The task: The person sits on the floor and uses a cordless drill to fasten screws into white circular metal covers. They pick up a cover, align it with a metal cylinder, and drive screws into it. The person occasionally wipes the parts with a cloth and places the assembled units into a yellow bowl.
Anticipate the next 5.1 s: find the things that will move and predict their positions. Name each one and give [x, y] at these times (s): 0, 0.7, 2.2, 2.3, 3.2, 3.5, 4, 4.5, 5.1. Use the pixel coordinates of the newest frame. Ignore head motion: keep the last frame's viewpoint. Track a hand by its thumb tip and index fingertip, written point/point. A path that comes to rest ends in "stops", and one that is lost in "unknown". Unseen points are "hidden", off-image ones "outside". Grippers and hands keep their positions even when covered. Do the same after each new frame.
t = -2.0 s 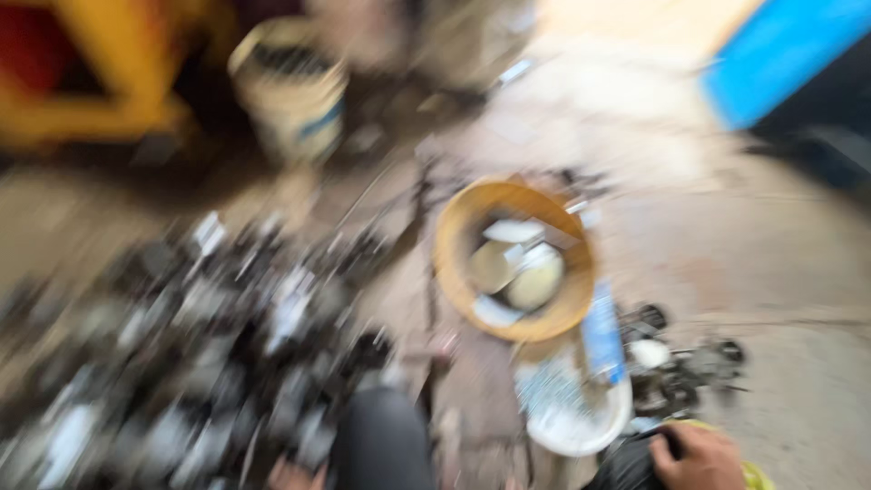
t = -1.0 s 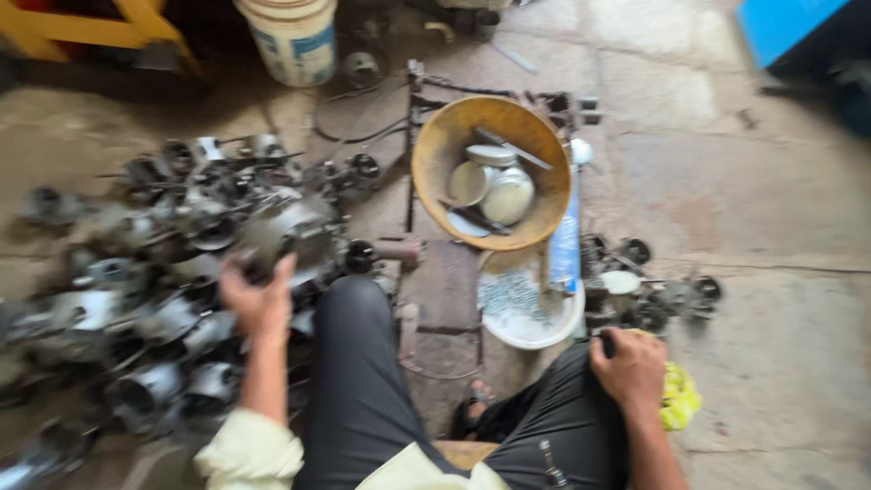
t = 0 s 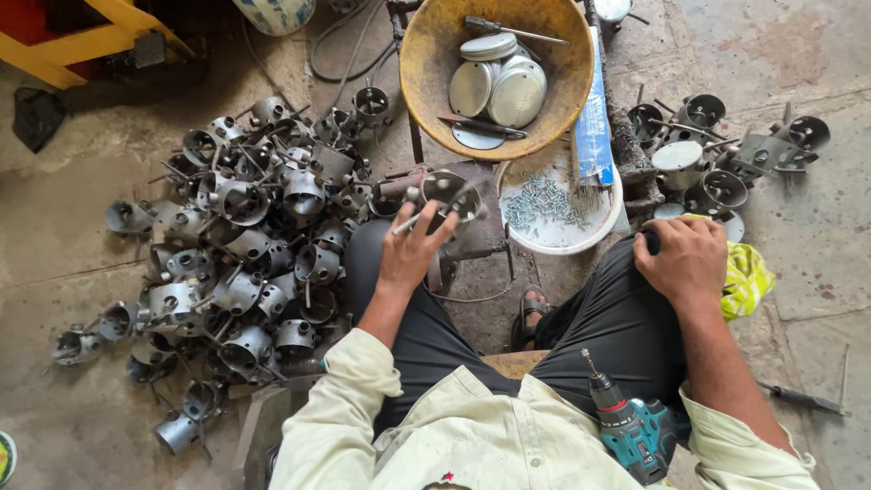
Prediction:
metal cylinder housing with rods: [446, 199] [456, 241] [412, 222] [410, 217] [387, 212] [392, 215] [392, 214] [395, 211] [364, 231]
dark metal chisel: [483, 127] [483, 127] [521, 136] [519, 149] [431, 195] [459, 168] [456, 161] [438, 182] [484, 207]
left hand: [443, 226]/[453, 213] [436, 251]/[426, 218] [392, 204]/[385, 196] [393, 205]/[379, 191] [356, 210]/[353, 191] [359, 213]/[360, 196] [359, 213]/[355, 189] [364, 209]/[363, 190] [351, 251]/[382, 253]
right hand: [638, 236]/[649, 229] [644, 244]/[656, 234] [508, 134]/[502, 134] [507, 131]/[506, 130] [425, 203]/[411, 192] [446, 170]/[445, 162] [438, 167]/[421, 162] [437, 185]/[427, 170] [479, 213]/[482, 204]

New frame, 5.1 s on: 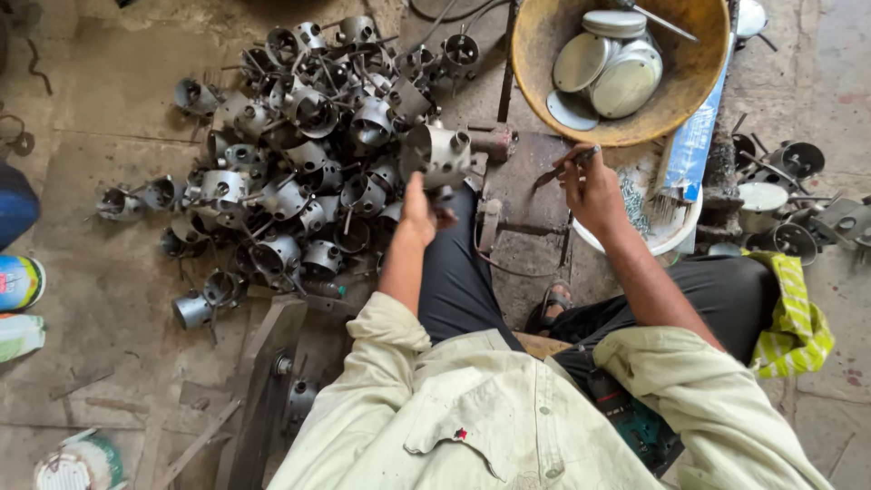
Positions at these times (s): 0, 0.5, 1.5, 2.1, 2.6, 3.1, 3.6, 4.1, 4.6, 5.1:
metal cylinder housing with rods: [437, 155] [461, 140] [462, 139] [459, 139] [458, 139] [461, 140] [462, 140] [463, 139] [466, 138] [456, 143]
dark metal chisel: [562, 166] [570, 164] [546, 103] [509, 131] [505, 140] [506, 149] [520, 151] [542, 148] [563, 148] [638, 124]
left hand: [419, 172]/[446, 183] [448, 160]/[415, 154] [452, 161]/[420, 139] [453, 168]/[420, 145] [454, 173]/[418, 147] [455, 168]/[419, 141] [454, 168]/[421, 144] [452, 165]/[422, 143] [452, 165]/[435, 147] [428, 158]/[414, 126]
right hand: [568, 164]/[574, 155] [555, 177]/[558, 167] [535, 125]/[525, 112] [519, 131]/[505, 124] [511, 142]/[499, 137] [508, 138]/[500, 131] [514, 140]/[508, 134] [513, 146]/[505, 138] [549, 142]/[538, 147] [620, 129]/[626, 118]

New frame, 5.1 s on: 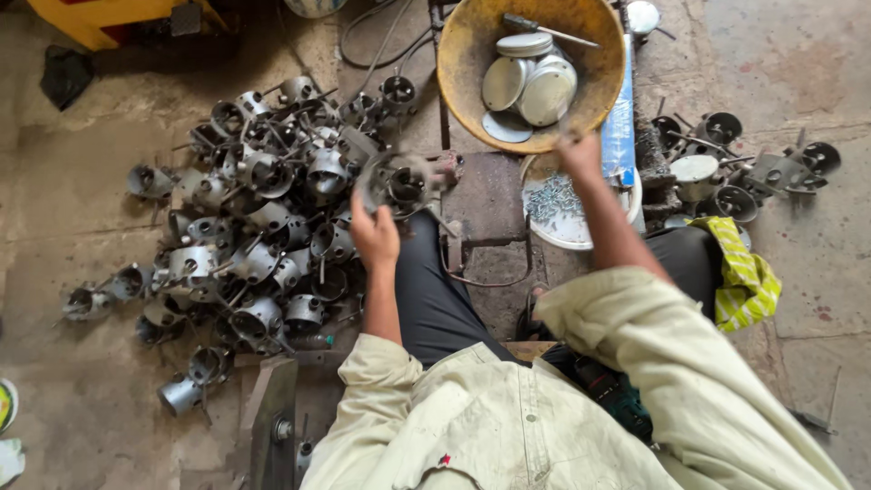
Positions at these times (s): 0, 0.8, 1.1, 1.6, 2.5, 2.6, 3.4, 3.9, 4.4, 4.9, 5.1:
metal cylinder housing with rods: [400, 185] [508, 194] [512, 188] [506, 166] stops
dark metal chisel: [568, 136] [585, 86] stops
white circular metal cover: [506, 127] [506, 127] [506, 127] [506, 127] [490, 126] [494, 131] [591, 122] [635, 196] [624, 190] [580, 201] [596, 201]
yellow striped cloth: [742, 275] [742, 275] [742, 275] [742, 275] [742, 275] [708, 268] [761, 228] [705, 212] [693, 217] [730, 212] [688, 220]
left hand: [378, 203]/[359, 176] [486, 179]/[491, 163] [495, 171]/[505, 149] [490, 215]/[524, 202] [489, 146]/[470, 131] [491, 152]/[473, 132] [576, 118]/[563, 105] [647, 189]/[652, 186] [605, 163]/[611, 158] [583, 166]/[602, 160] [583, 158]/[639, 159]
right hand: [555, 142]/[559, 131] [640, 212]/[629, 197] [627, 218]/[619, 202] [639, 265]/[632, 240] [762, 234]/[774, 231] [730, 235]/[703, 242] [760, 224]/[770, 220] [689, 209]/[697, 193] [674, 232]/[679, 213] [740, 220]/[745, 201] [662, 231]/[663, 200]

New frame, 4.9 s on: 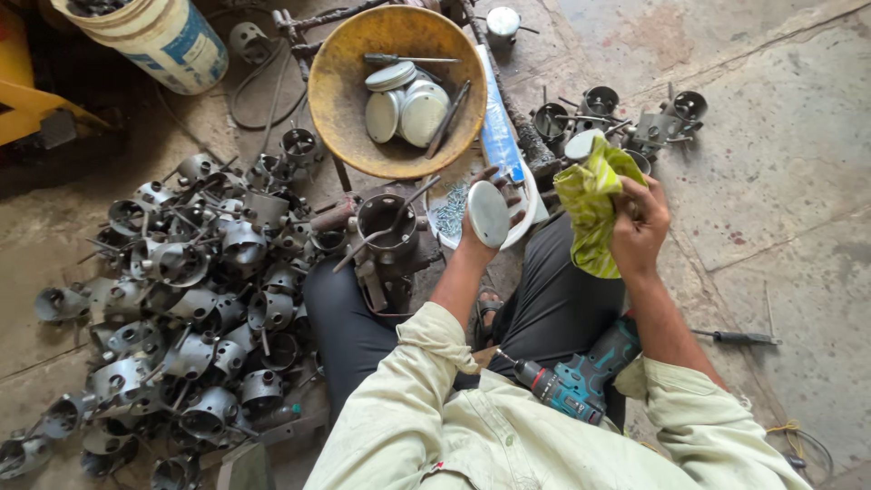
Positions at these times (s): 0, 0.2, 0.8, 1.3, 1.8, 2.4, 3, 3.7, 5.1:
white circular metal cover: [489, 214] [501, 211] [505, 199] [444, 223] [393, 204] stops
yellow striped cloth: [596, 204] [562, 223] [579, 234] [647, 215] hidden hidden hidden hidden [534, 248]
teal cordless drill: [578, 381] [578, 381] [578, 381] [578, 381] [578, 381] [578, 381] [578, 381] [546, 320] [499, 294]
small silver screw: hidden hidden hidden hidden hidden hidden [504, 295] [447, 254] [440, 243]
left hand: [478, 182]/[495, 170] [475, 175]/[524, 162] [470, 171]/[520, 148] [412, 196]/[433, 202] [418, 231]/[414, 215] [429, 242]/[418, 228] [501, 287]/[510, 287] [429, 257]/[440, 257] [430, 235]/[440, 236]
right hand: [621, 198]/[618, 181] [559, 229]/[547, 202] [497, 284]/[487, 227] [672, 193]/[674, 169] [498, 204]/[484, 188] [484, 216]/[476, 206] [519, 314]/[501, 301] [567, 342]/[543, 284] [481, 322]/[478, 284]

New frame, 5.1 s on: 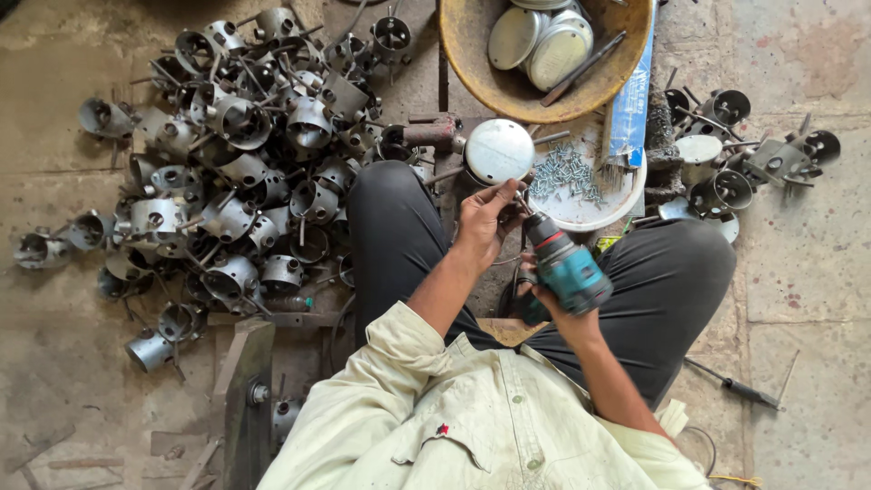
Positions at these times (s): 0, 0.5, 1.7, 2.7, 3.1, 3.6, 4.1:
teal cordless drill: [566, 272] [602, 270] [615, 271] [563, 223] [565, 202] [569, 181] [560, 148]
small silver screw: [519, 196] [551, 191] [568, 192] [514, 152] [505, 141] [503, 143] [492, 133]
left hand: [513, 183]/[521, 188] [520, 170]/[495, 140] [498, 134]/[476, 127] [511, 160]/[500, 129] [506, 151]/[489, 128] stops
right hand: [529, 291]/[540, 252] [579, 292]/[571, 254] [582, 291]/[585, 262] [537, 254]/[550, 241] [546, 232]/[553, 212] [559, 220]/[559, 196] [568, 185]/[568, 157]

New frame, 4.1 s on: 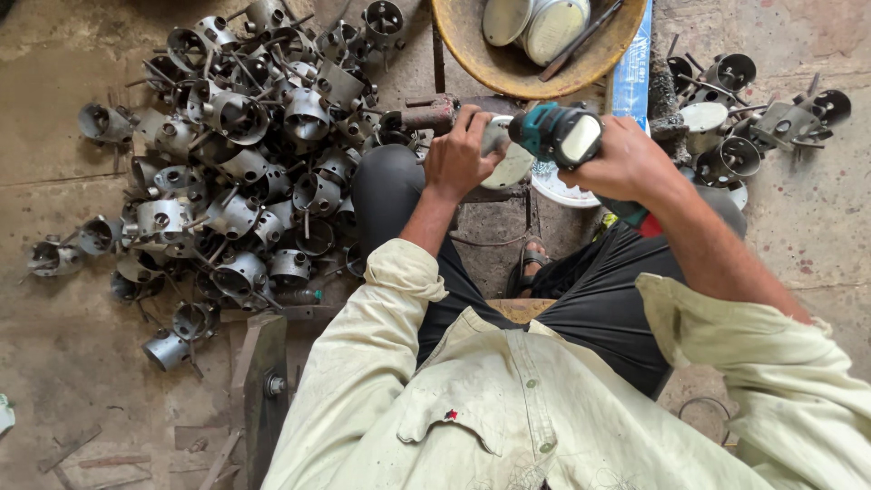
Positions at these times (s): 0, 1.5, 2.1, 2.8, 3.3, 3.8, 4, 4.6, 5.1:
white circular metal cover: [501, 154] [493, 144] [491, 135] [495, 133] [509, 148] stops
teal cordless drill: [565, 140] [504, 70] [500, 57] [502, 48] [721, 213] [731, 237] [704, 242] [614, 265] [591, 276]
small silver screw: hidden hidden hidden hidden hidden hidden [576, 192] [556, 187] [550, 195]
left hand: [508, 141]/[486, 121] [493, 127]/[470, 117] [491, 122]/[467, 108] [492, 116]/[466, 106] [534, 168]/[526, 143] [563, 190]/[567, 186] [580, 194]/[586, 183] [547, 186]/[552, 187] [550, 196]/[553, 201]
right hand: [571, 175]/[571, 146] [535, 100]/[540, 96] [529, 96]/[532, 93] [527, 92]/[530, 72] [687, 228]/[682, 200] [698, 254]/[689, 226] [670, 258]/[669, 229] [598, 294]/[580, 263] [565, 291]/[565, 278]

